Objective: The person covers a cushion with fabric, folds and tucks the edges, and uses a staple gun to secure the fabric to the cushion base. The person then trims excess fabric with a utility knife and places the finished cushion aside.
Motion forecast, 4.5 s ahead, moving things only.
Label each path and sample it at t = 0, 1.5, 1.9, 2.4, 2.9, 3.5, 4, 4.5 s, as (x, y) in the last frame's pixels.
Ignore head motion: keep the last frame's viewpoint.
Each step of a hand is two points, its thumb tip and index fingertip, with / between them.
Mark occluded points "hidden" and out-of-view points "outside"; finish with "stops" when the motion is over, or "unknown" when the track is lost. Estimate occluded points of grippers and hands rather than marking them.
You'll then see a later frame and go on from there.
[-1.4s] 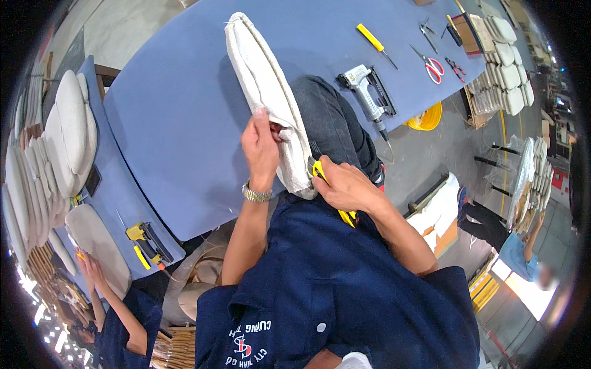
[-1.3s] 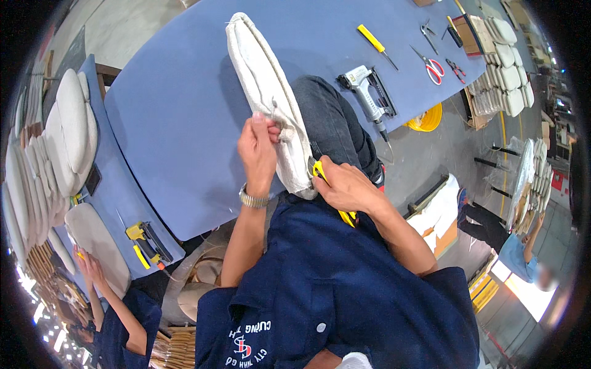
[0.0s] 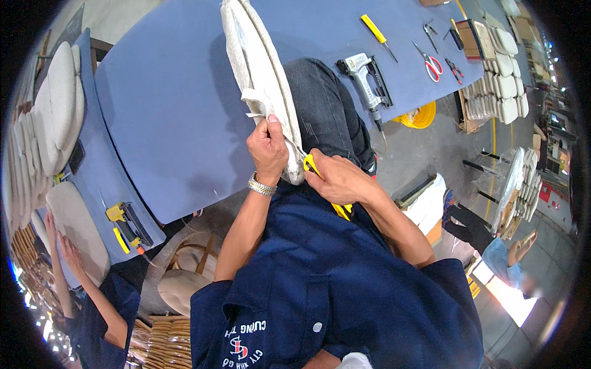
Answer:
cream fabric-covered cushion: (263, 85) (359, 84) (359, 84) (359, 84) (359, 84) (359, 84) (272, 81) (179, 73)
yellow utility knife: (325, 184) (403, 45) stops
strip of cream fabric: (259, 105) (361, 121) (323, 21) (336, 81) (356, 114) (486, 146) hidden hidden
left hand: (273, 116)/(275, 136) (357, 105)/(341, 124) (311, 23)/(305, 29) (352, 87)/(353, 79) (348, 143)/(352, 128) (241, 94)/(241, 80) (256, 143)/(272, 140) (196, 162)/(173, 164)
right hand: (308, 175)/(319, 168) (346, 57)/(326, 42) (365, 120)/(357, 126) (352, 108)/(321, 87) (362, 108)/(348, 99) (486, 146)/(498, 153) (291, 82)/(308, 51) (260, 79)/(260, 55)

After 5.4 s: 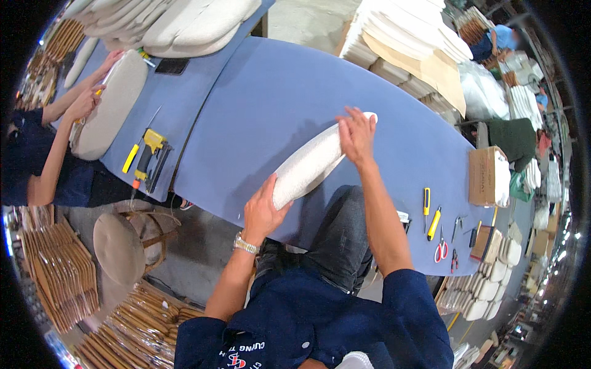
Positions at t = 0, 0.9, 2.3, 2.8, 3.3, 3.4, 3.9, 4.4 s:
cream fabric-covered cushion: (319, 161) (336, 176) (255, 178) (277, 176) (278, 173) (276, 172) (302, 203) (403, 314)
silver pneumatic staple gun: (404, 221) (404, 221) (404, 221) (404, 221) (387, 231) (389, 229) (401, 196) (392, 174)
left hand: (289, 203)/(273, 173) (348, 150)/(340, 132) (204, 197)/(197, 193) (245, 163)/(230, 148) (253, 141)/(243, 142) (249, 141)/(240, 143) (269, 198)/(265, 172) (374, 312)/(377, 280)
right hand: (337, 126)/(335, 119) (355, 163)/(355, 145) (239, 162)/(231, 133) (368, 233)/(372, 224) (367, 268)/(370, 271) (371, 264)/(371, 268) (375, 232)/(393, 230) (393, 276)/(390, 267)

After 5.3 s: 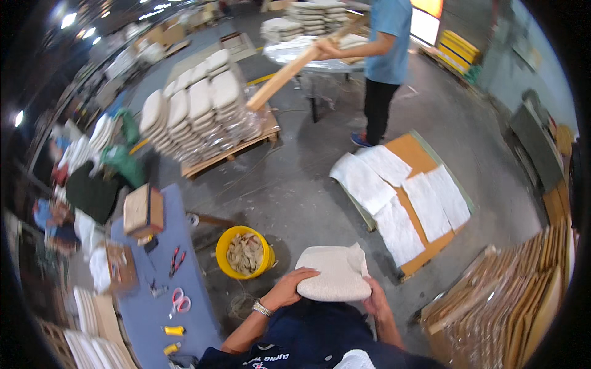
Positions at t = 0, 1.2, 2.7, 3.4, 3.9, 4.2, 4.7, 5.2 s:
cream fabric-covered cushion: (333, 273) (404, 208) stops
left hand: (303, 292)/(318, 273) (300, 237)/(300, 230) (382, 277)/(383, 277) (417, 302)/(416, 301) (433, 332)/(429, 330) (435, 336)/(433, 335) outside outside
right hand: (366, 275)/(355, 272) (410, 211)/(418, 213) (318, 318)/(316, 312) (363, 355)/(361, 349) (359, 350)/(357, 348) outside outside outside

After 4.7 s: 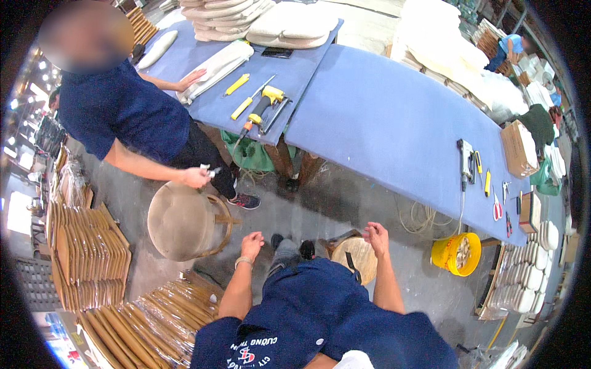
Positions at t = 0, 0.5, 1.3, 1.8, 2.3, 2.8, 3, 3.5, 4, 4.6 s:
silver pneumatic staple gun: (466, 161) (466, 161) (466, 161) (466, 161) (467, 155) (470, 161) (473, 161) (484, 150) stops
cream cushion with frayed cover: (309, 22) (309, 22) (314, 29) (342, 17) (418, 80) (426, 67) (418, 73) (449, 77) (448, 81) (462, 113)
left hand: (259, 236)/(261, 235) (327, 190)/(327, 190) (286, 46)/(294, 34) (317, 20)/(316, 11) (380, 31)/(364, 20) (388, 36)/(366, 43) (374, 41)/(349, 51) (448, 61)/(428, 46) (436, 68)/(415, 53) (480, 135)/(474, 105)
right hand: (369, 226)/(366, 223) (411, 184)/(411, 181) (390, 145)/(406, 144) unknown

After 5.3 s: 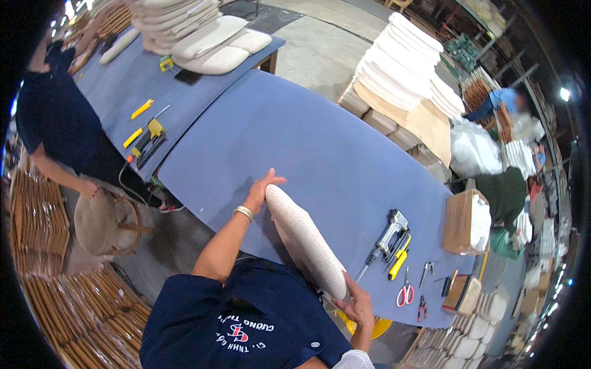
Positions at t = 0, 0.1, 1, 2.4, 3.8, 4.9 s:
cream cushion with frayed cover: (307, 242) (306, 236) (344, 191) (280, 232) (281, 232) (283, 237)
left hand: (269, 168)/(278, 180) (271, 163)/(283, 185) (325, 208)/(332, 186) (334, 236)/(332, 209) (282, 251)/(284, 219) (224, 256)/(224, 231)
right hand: (334, 299)/(348, 270) (323, 290)/(339, 262) (375, 155)/(363, 154) (355, 199)/(342, 208) stops

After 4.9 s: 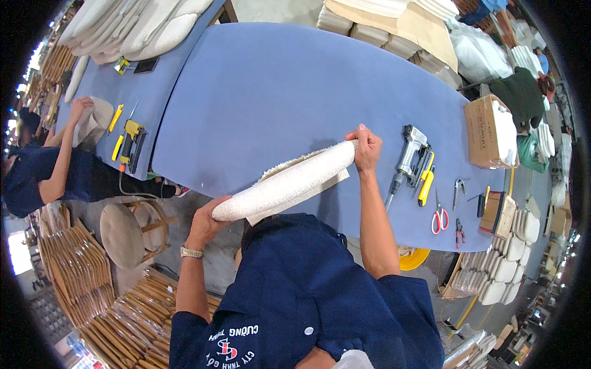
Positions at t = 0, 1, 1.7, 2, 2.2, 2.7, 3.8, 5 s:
cream cushion with frayed cover: (288, 184) (285, 178) (292, 181) (287, 181) (289, 179) (296, 109) (367, 86) (365, 110)
left hand: (235, 223)/(228, 197) (339, 165)/(327, 142) (243, 222)/(228, 198) (229, 230)/(221, 213) (230, 220)/(226, 208) (268, 102)/(240, 82) (378, 69)/(360, 39) outside/(503, 354)
right hand: (359, 127)/(349, 138) (357, 120)/(341, 135) (361, 126)/(343, 138) (365, 133)/(346, 139) (369, 133)/(349, 137) (366, 101)/(344, 103) (401, 11)/(380, 26) (425, 23)/(400, 32)

